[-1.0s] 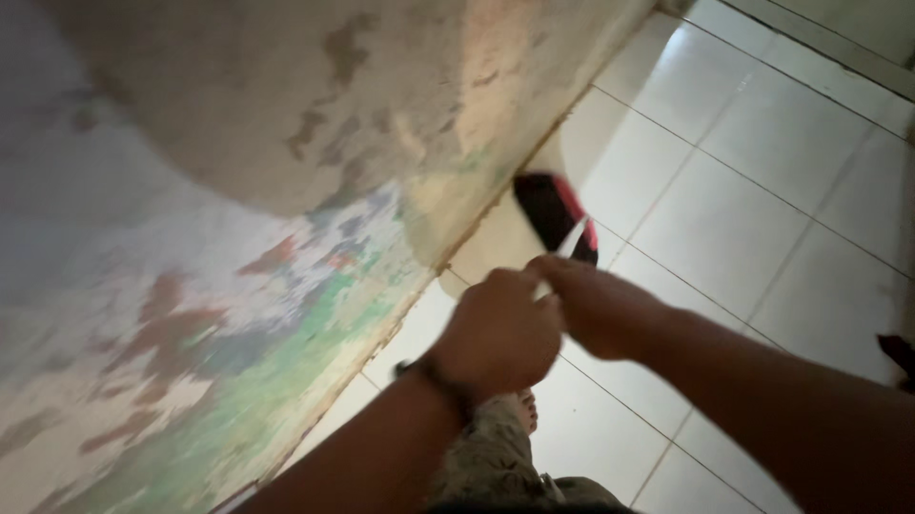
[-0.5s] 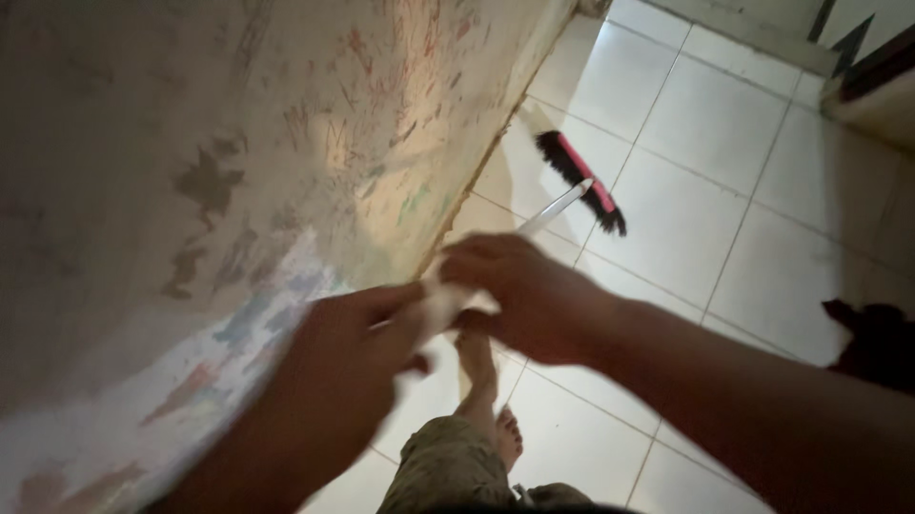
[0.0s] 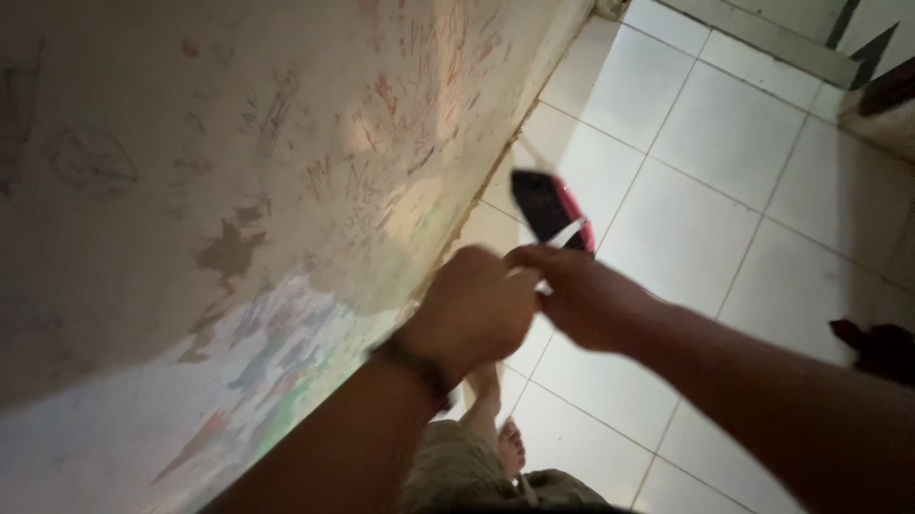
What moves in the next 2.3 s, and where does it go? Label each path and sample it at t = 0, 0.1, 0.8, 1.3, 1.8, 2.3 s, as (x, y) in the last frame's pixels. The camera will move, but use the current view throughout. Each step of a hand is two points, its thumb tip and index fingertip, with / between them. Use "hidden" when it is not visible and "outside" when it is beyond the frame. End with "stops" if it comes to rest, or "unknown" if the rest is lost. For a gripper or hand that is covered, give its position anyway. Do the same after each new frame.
red and black broom with white handle: (560, 240) (585, 217) (512, 262) (635, 183) (578, 219) (728, 136)
left hand: (518, 294)/(512, 285) (555, 270)/(561, 262) (411, 367)/(413, 359) (599, 227)/(583, 256) (459, 322)/(440, 316) (702, 186)/(669, 189)
right hand: (539, 310)/(516, 279) (554, 274)/(536, 239) (443, 376)/(406, 353) (591, 255)/(570, 234) (505, 309)/(488, 292) (684, 218)/(671, 175)

